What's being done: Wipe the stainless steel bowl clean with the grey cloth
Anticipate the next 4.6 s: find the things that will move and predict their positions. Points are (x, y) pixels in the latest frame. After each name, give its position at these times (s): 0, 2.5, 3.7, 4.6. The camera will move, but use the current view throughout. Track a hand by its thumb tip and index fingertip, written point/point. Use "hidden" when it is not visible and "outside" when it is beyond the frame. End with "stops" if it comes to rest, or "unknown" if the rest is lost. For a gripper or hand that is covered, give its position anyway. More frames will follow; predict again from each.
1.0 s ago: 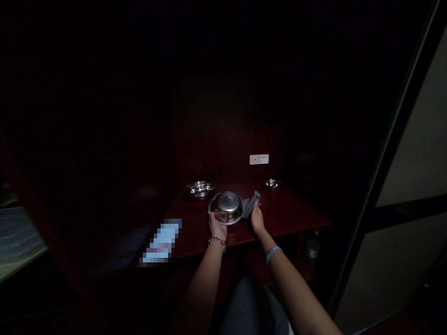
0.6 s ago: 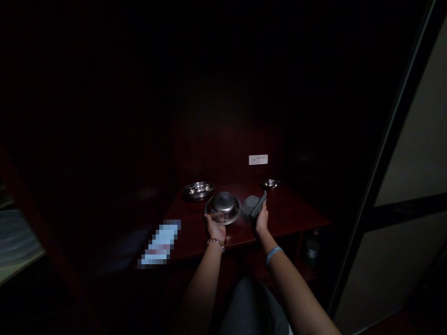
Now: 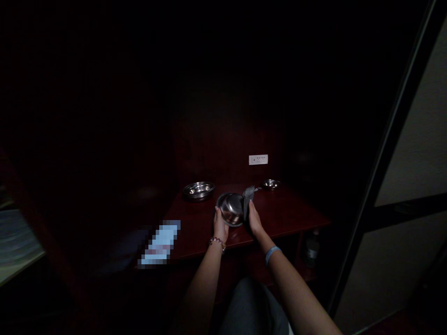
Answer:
stainless steel bowl: (231, 209) (227, 206) (243, 202) (242, 202)
grey cloth: (248, 200) (240, 202) (243, 212) (244, 212)
left hand: (218, 208)/(225, 205) (215, 209)/(219, 202) (235, 206)/(233, 205) (235, 207)/(238, 211)
right hand: (252, 202)/(246, 198) (240, 219)/(242, 197) (250, 205)/(248, 211) (245, 207)/(243, 210)

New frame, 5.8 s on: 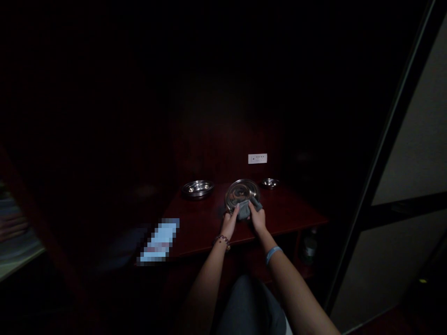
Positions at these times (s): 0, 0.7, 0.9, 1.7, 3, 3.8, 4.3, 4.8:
left hand: (239, 206)/(240, 203) (233, 208)/(236, 207) (233, 208)/(236, 211) (231, 205)/(229, 201) (235, 209)/(231, 204) (234, 206)/(230, 201) (233, 207)/(229, 202) (229, 205)/(227, 201)
right hand: (249, 203)/(247, 208) (239, 208)/(240, 202) (240, 209)/(240, 206) (248, 205)/(247, 206) stops

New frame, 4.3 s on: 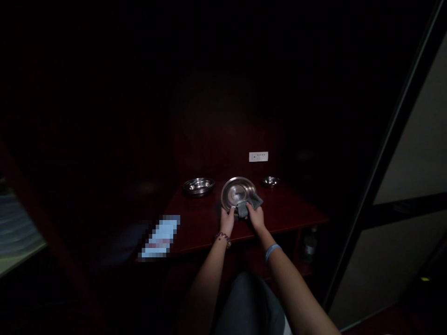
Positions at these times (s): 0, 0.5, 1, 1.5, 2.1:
left hand: (233, 205)/(230, 200) (230, 203)/(227, 199) (236, 206)/(233, 201) (224, 202)/(223, 199) (234, 204)/(228, 199)

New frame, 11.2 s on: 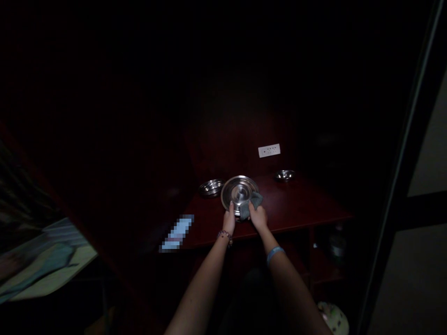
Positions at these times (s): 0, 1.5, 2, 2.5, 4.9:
stainless steel bowl: (240, 195) (247, 190) stops
left hand: (232, 201)/(238, 202) (238, 201)/(246, 212) (245, 203)/(249, 206) (244, 203)/(247, 203) (243, 204)/(248, 207)

